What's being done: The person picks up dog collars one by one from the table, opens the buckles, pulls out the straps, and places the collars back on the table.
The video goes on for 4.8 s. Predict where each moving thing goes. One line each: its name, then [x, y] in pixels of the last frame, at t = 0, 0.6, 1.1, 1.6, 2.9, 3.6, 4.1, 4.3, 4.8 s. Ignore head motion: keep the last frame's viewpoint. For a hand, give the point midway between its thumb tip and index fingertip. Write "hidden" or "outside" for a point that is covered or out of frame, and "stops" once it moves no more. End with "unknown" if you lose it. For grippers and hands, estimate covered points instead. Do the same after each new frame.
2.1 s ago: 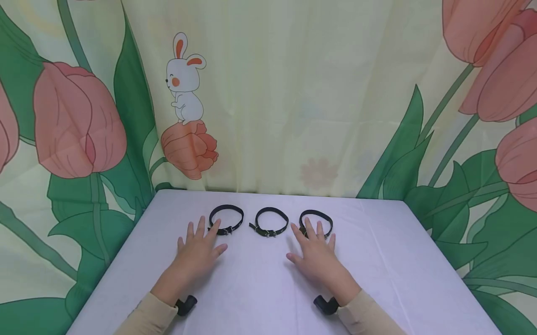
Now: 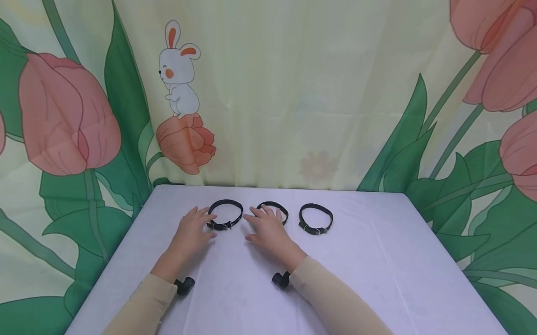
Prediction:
black buckled dog collar: [225, 215] [225, 215] [225, 215] [225, 216] [226, 219] [230, 219] [232, 221] stops
left hand: [217, 226] [218, 224] [218, 227] [219, 229] [220, 227] [224, 222] [227, 220] stops
right hand: [247, 227] [238, 226] [233, 226] [234, 227] [235, 223] [237, 220] stops

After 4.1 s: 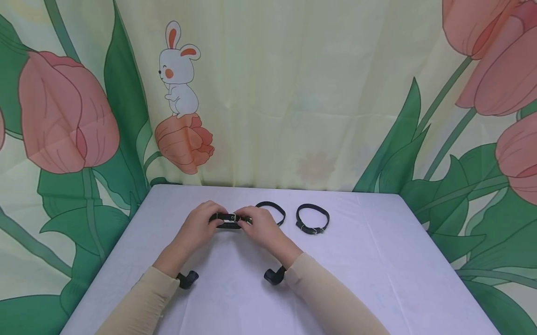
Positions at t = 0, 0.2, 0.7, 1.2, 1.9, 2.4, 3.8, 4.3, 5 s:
left hand: [226, 219] [226, 219] [229, 217] [231, 218] [231, 217] [231, 218] [232, 217] [236, 216] [236, 218]
right hand: [238, 219] [238, 219] [235, 218] [237, 218] [236, 217] [238, 217] [240, 211] [240, 213] [244, 210]

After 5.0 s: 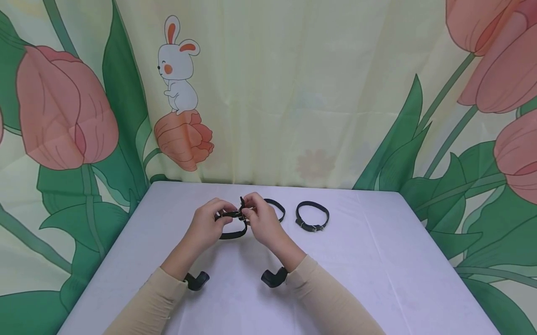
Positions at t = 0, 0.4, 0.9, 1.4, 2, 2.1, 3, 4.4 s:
right hand: [244, 207] [245, 206] [245, 205] [246, 205] [252, 198] [251, 199] [248, 201] [250, 210]

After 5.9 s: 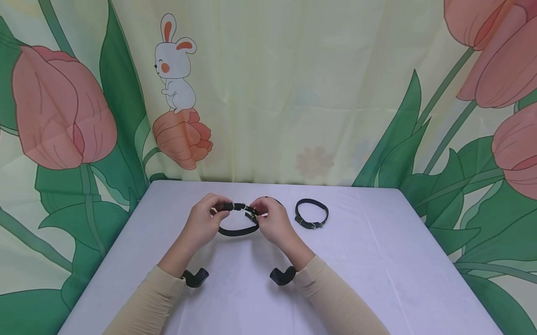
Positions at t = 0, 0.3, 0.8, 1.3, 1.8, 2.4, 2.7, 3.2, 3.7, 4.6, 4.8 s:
black buckled dog collar: [237, 219] [237, 221] [238, 224] [239, 225] [239, 227] [241, 245] [243, 248] [244, 244] [245, 243] [253, 236] [256, 238]
left hand: [232, 208] [235, 210] [239, 214] [238, 214] [234, 208] [228, 204] [224, 204] [222, 205] [214, 202] [209, 208] [211, 210]
right hand: [256, 213] [247, 214] [247, 214] [247, 215] [251, 213] [258, 211] [263, 208] [273, 205] [287, 207] [306, 212] [311, 213]

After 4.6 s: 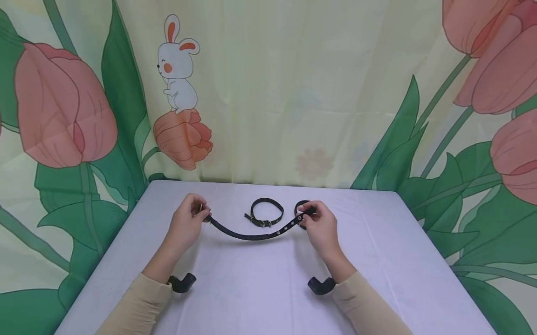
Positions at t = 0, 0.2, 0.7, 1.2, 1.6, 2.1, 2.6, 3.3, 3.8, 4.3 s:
black buckled dog collar: [253, 237] [256, 239] [261, 238] [265, 240] [268, 240] stops
left hand: [209, 208] [211, 210] [212, 215] [212, 220] [210, 224] [206, 225] [207, 223] [206, 221] [206, 220] [212, 216]
right hand: [306, 213] [311, 214] [322, 220] [328, 226] [333, 228] [339, 230] [344, 234] [347, 233] [347, 231] [337, 224]

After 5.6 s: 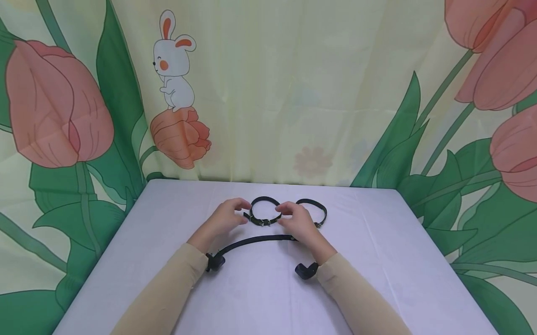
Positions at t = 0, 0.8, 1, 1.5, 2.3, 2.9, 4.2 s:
left hand: [251, 213] [258, 220] [258, 221] [257, 223] [258, 219] [258, 215] [259, 210]
right hand: [280, 215] [271, 221] [272, 224] [273, 219] [272, 214] [270, 212] [265, 210]

